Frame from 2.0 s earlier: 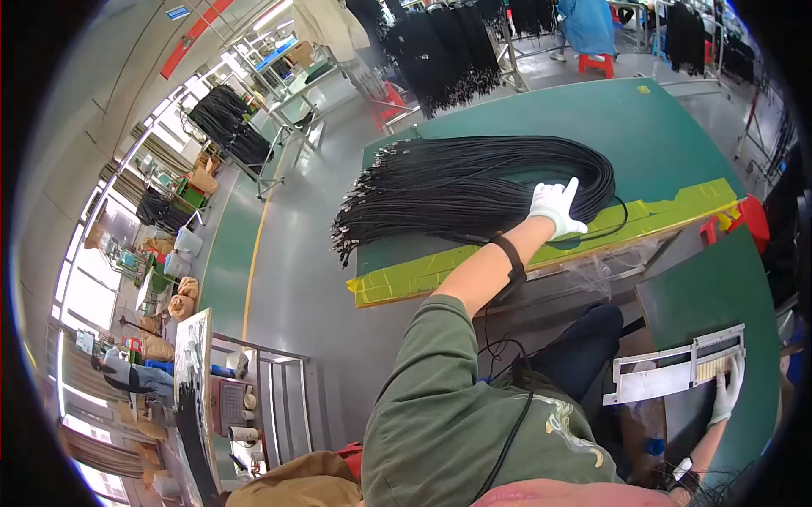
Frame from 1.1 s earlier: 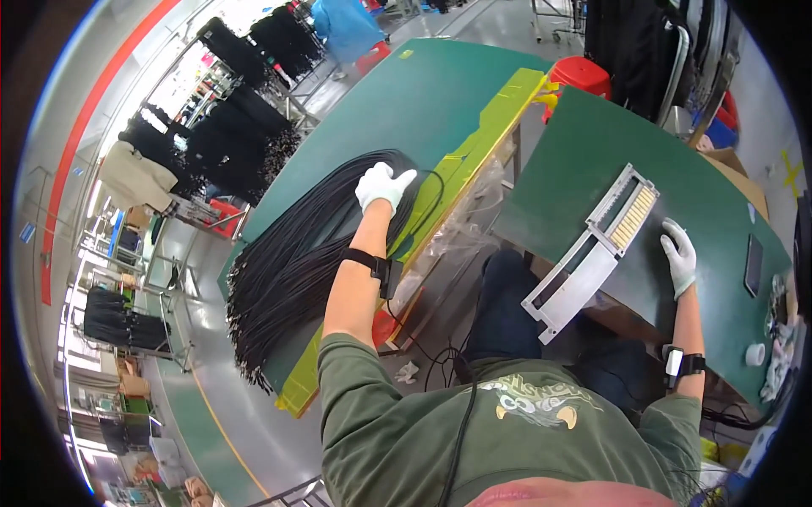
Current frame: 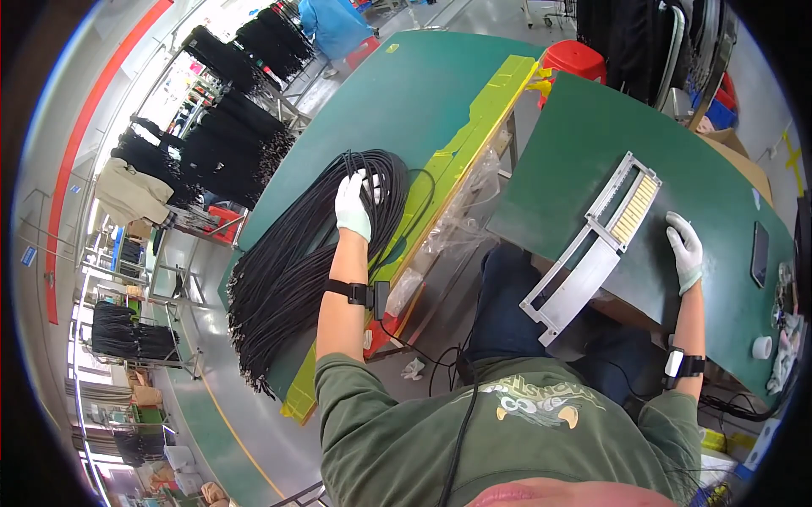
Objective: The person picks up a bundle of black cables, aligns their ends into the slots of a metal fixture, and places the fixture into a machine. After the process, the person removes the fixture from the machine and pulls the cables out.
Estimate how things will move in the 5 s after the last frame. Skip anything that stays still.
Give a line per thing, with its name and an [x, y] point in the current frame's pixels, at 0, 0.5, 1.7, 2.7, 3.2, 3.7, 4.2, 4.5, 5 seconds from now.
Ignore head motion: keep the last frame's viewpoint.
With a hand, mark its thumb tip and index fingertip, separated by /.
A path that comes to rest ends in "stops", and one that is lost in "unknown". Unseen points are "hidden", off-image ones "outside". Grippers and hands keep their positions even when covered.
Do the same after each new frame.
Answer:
black cable bundle: hidden hidden [358, 177] [383, 224] [383, 269] [395, 287] [445, 304] [603, 321] [673, 307]
left hand: [355, 173]/[363, 171] [355, 173]/[363, 171] [381, 176]/[370, 170] [425, 291]/[411, 275] [392, 280]/[389, 265] [233, 265]/[229, 254] [199, 262]/[202, 248] [392, 189]/[390, 175] [633, 207]/[629, 197]
right hand: [670, 232]/[668, 219] [669, 232]/[667, 219] [669, 231]/[667, 219] [376, 243]/[374, 249] [377, 305]/[401, 309] [556, 246]/[533, 217] [599, 269]/[593, 234] [725, 317]/[728, 301] [772, 332]/[771, 335]

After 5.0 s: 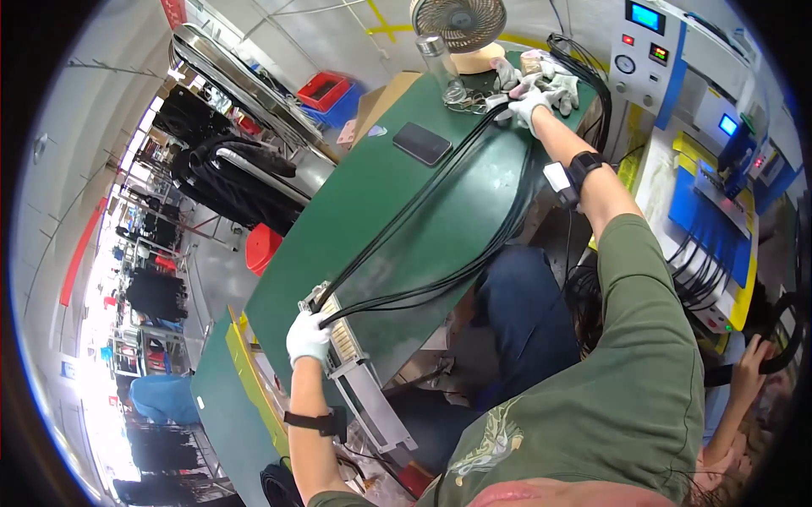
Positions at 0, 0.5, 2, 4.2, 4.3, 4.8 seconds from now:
black cable bundle: [444, 281] [455, 265] hidden [446, 268] stops
black cable bundle: hidden hidden [692, 270] [619, 220] [637, 232] [192, 236]
left hand: [336, 325]/[330, 324] [376, 319]/[363, 319] [658, 232]/[663, 194] [656, 294]/[658, 253] [652, 313]/[649, 281] [212, 299]/[203, 289]
right hand: [506, 110]/[510, 108] [471, 148]/[464, 124] [657, 276]/[680, 202] unknown

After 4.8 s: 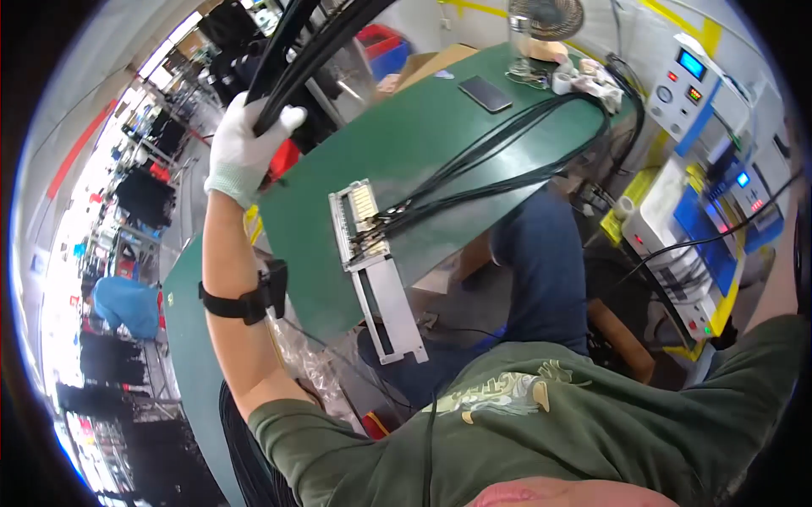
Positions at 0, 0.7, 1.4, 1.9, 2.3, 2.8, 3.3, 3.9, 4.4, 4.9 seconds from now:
black cable bundle: [501, 186] [501, 186] [501, 186] [501, 186] [501, 186] [509, 147] [499, 170] [491, 171] [495, 173] [500, 173]
black cable bundle: [311, 51] [367, 164] [361, 170] [361, 166] [356, 161] stops
slotted metal fixture: [374, 269] [374, 269] [374, 269] [374, 269] [374, 269] [393, 270] [401, 268] stops
left hand: [296, 117]/[285, 109] [274, 214]/[278, 212] [316, 232]/[297, 222] [309, 240]/[287, 227] [372, 294]/[354, 269] [392, 296]/[374, 278] [389, 293]/[376, 279] [386, 272]/[385, 277] [364, 273]/[365, 272] [363, 270]/[363, 263]
right hand: outside [436, 100]/[440, 102] [462, 89]/[464, 88] [452, 94]/[453, 78] [413, 195]/[397, 172] [413, 213]/[405, 197] [405, 236]/[402, 229] [413, 268]/[410, 258] [416, 250]/[417, 245] [414, 238]/[417, 233]

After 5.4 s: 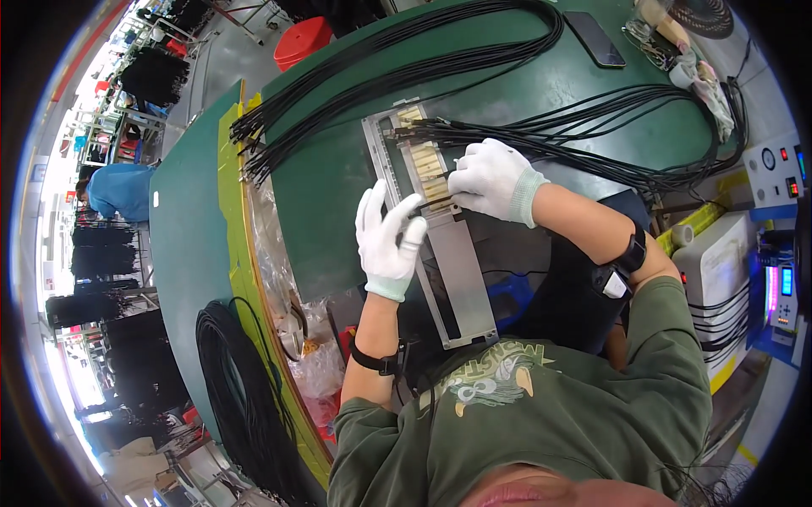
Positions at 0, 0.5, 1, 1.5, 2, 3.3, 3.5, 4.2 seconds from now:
black cable bundle: [590, 150] [608, 149] [599, 147] stops
left hand: [417, 218]/[410, 199] [445, 220]/[439, 201] [422, 211]/[416, 203] [403, 214]/[401, 215] [388, 208]/[390, 205] [406, 206]/[402, 207] [388, 204]/[388, 205] [409, 201]/[403, 184]
right hand: [457, 199]/[464, 192] [472, 177]/[475, 172] [456, 179]/[454, 171] [439, 210]/[438, 195] [449, 189]/[451, 181] [432, 201]/[435, 191] [439, 194]/[442, 186] [450, 178]/[456, 172]

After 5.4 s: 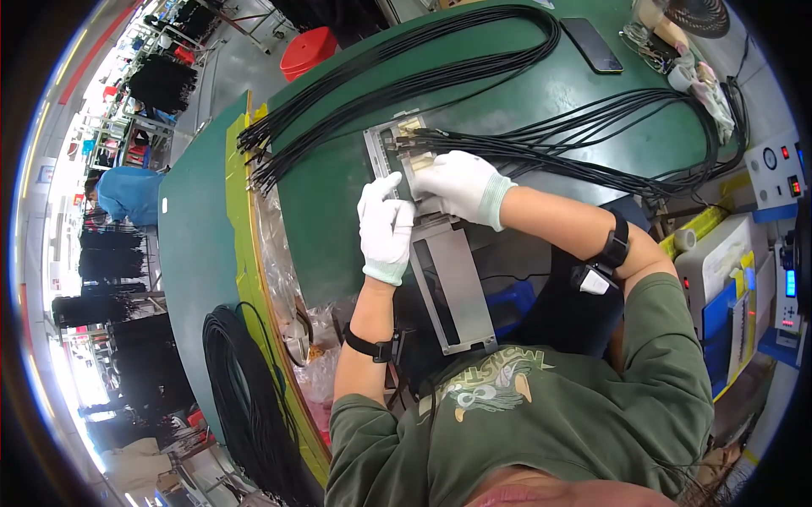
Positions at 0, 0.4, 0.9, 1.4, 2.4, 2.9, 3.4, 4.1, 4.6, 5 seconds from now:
left hand: [410, 206]/[406, 205] [378, 199]/[382, 196] [399, 198]/[398, 185] [427, 201]/[416, 186] [412, 206]/[407, 205] [379, 199]/[382, 201] [374, 191]/[381, 184] [430, 200]/[424, 178] [444, 198]/[443, 179] [432, 191]/[429, 172]
right hand: [424, 202]/[424, 194] [456, 181]/[451, 175] [450, 183]/[449, 178] [448, 159]/[447, 152] [424, 208]/[423, 194] [438, 181]/[435, 173] [446, 172]/[450, 165] [451, 146]/[451, 133] [464, 152]/[465, 142] [469, 159]/[471, 151]

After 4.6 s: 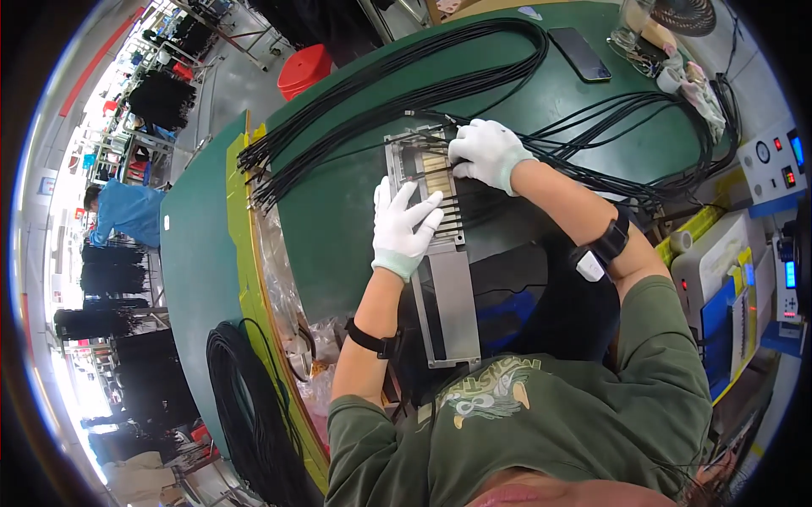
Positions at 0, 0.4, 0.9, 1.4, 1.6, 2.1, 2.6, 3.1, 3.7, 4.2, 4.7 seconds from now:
black cable bundle: [594, 155] [594, 157] [589, 158] [589, 158] [589, 159] [585, 158] [589, 156] [577, 143] [551, 156] [590, 158] [590, 157]
left hand: [438, 214]/[437, 196] [426, 208]/[423, 190] [415, 205]/[411, 199] [417, 207]/[412, 207] [401, 211]/[401, 212] [385, 198]/[387, 194] [400, 197]/[400, 185] [449, 205]/[443, 188] [427, 198]/[417, 200] [390, 197]/[388, 194] [380, 194]/[381, 185]
right hand: [456, 168]/[457, 159] [461, 175]/[463, 167] [448, 186]/[451, 180] [435, 208]/[438, 196] [437, 201]/[441, 191] [457, 186]/[462, 184] [460, 187]/[464, 185] [469, 159]/[470, 152] [443, 200]/[445, 187] [449, 184]/[450, 180] [454, 180]/[457, 175]

